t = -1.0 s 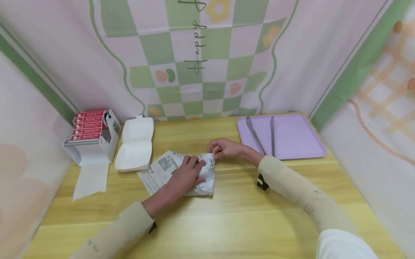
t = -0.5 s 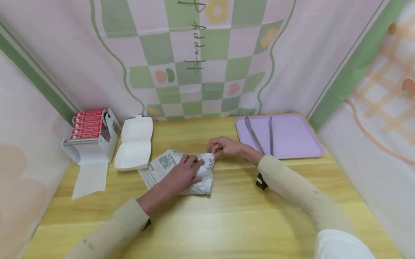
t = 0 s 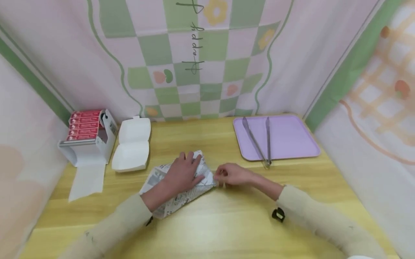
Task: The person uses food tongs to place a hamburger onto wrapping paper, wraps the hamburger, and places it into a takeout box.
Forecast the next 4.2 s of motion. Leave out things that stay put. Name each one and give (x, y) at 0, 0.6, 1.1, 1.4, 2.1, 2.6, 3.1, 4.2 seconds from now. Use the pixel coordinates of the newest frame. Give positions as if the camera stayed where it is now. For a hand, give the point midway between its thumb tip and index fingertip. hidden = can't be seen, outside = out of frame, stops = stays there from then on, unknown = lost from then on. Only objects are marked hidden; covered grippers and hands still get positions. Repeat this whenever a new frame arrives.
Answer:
hamburger in newsprint wrapping paper: (188, 183) (192, 193) (194, 194) (197, 194) (204, 198) (207, 198) stops
left hand: (211, 165) (203, 156) (200, 160) (198, 159) (207, 176) (210, 178) (211, 182) (203, 186)
right hand: (223, 175) (225, 178) (223, 174) (226, 171) (221, 165) (219, 179) (235, 201) (226, 185)

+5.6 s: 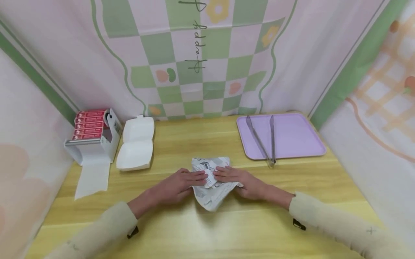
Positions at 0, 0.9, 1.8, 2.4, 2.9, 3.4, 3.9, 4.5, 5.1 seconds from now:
hamburger in newsprint wrapping paper: (211, 181) (212, 169) (210, 169) (211, 170) (205, 167) (206, 167) (205, 158) (201, 156) (198, 153)
left hand: (210, 186) (206, 171) (202, 166) (226, 171) (219, 171) (220, 169) (214, 165) (213, 159) (196, 161)
right hand: (231, 182) (237, 168) (234, 169) (240, 173) (239, 169) (225, 157) (227, 162) (218, 150) (204, 154)

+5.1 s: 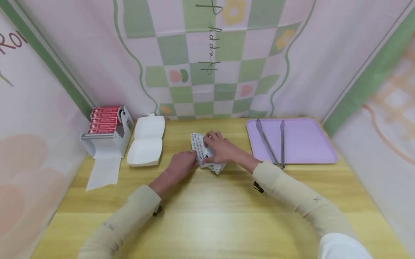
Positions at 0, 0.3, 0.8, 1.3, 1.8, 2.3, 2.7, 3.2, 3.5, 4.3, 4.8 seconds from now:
red sealing sticker: hidden hidden hidden hidden hidden hidden hidden hidden hidden (95, 133) (172, 154)
white sticker backing strip: (104, 173) (104, 173) (104, 173) (104, 173) (107, 170) (101, 170) (95, 171) (94, 174) (99, 175) stops
left hand: (204, 161) (178, 155) (116, 131) (95, 141) (108, 163) unknown

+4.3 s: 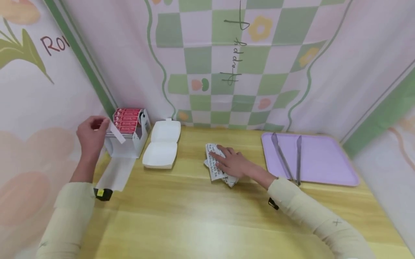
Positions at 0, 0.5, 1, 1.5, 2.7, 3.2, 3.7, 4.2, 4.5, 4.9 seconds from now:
red sealing sticker: (117, 132) (187, 160) (207, 168) (206, 170) (214, 171) (217, 171) (221, 171) (222, 170) (222, 170) (226, 175)
left hand: (119, 120) (195, 162) (217, 172) (216, 172) (227, 175) (231, 176) (235, 171) (229, 174) (220, 165) (223, 165)

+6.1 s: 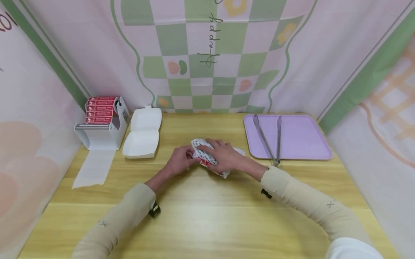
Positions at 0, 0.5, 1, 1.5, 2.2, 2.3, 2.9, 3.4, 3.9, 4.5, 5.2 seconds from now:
hamburger in newsprint wrapping paper: (211, 157) (208, 157) (214, 161) (215, 160) (213, 160) (212, 160) (209, 160) (207, 161) (210, 166) (222, 171) (228, 155)
white clamshell takeout box: (143, 132) (143, 132) (143, 132) (143, 132) (143, 132) (143, 132) (143, 132) (143, 132) (144, 134) (163, 136) (206, 140)
red sealing sticker: (206, 165) (206, 168) (216, 172) (219, 172) (217, 172) (215, 172) (209, 172) (208, 172) (209, 178) (220, 185) (223, 168)
left hand: (207, 159) (201, 165) (227, 157) (233, 159) (225, 160) (221, 159) (204, 155) (170, 142) (137, 145) (156, 149) (209, 162)
right hand: (211, 157) (216, 162) (222, 162) (238, 147) (237, 147) (235, 148) (233, 150) (217, 149) (218, 158) (229, 164) (234, 148)

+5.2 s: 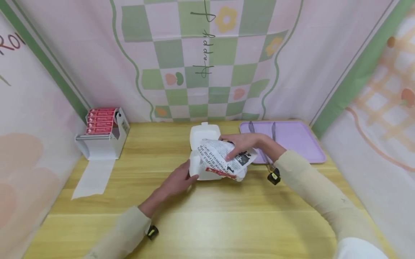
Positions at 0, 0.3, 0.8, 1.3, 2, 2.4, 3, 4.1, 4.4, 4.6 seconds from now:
hamburger in newsprint wrapping paper: (224, 160) (211, 160) (207, 164) (206, 165) (209, 166) (212, 167) (212, 167) (211, 168) (206, 169) (206, 170)
white clamshell takeout box: (202, 146) (206, 142) (208, 143) (208, 146) (210, 148) (210, 148) (210, 148) (210, 150) (208, 159) (207, 161)
red sealing sticker: (220, 173) (210, 174) (209, 175) (209, 176) (208, 176) (209, 179) (216, 180) (215, 180) (209, 178) (205, 178)
left hand: (206, 168) (209, 170) (207, 171) (202, 167) (217, 156) (227, 164) (232, 169) (231, 171) (222, 174) (217, 193)
right hand: (229, 153) (217, 154) (213, 154) (217, 164) (219, 164) (235, 154) (235, 154) (221, 138) (215, 153) (213, 155)

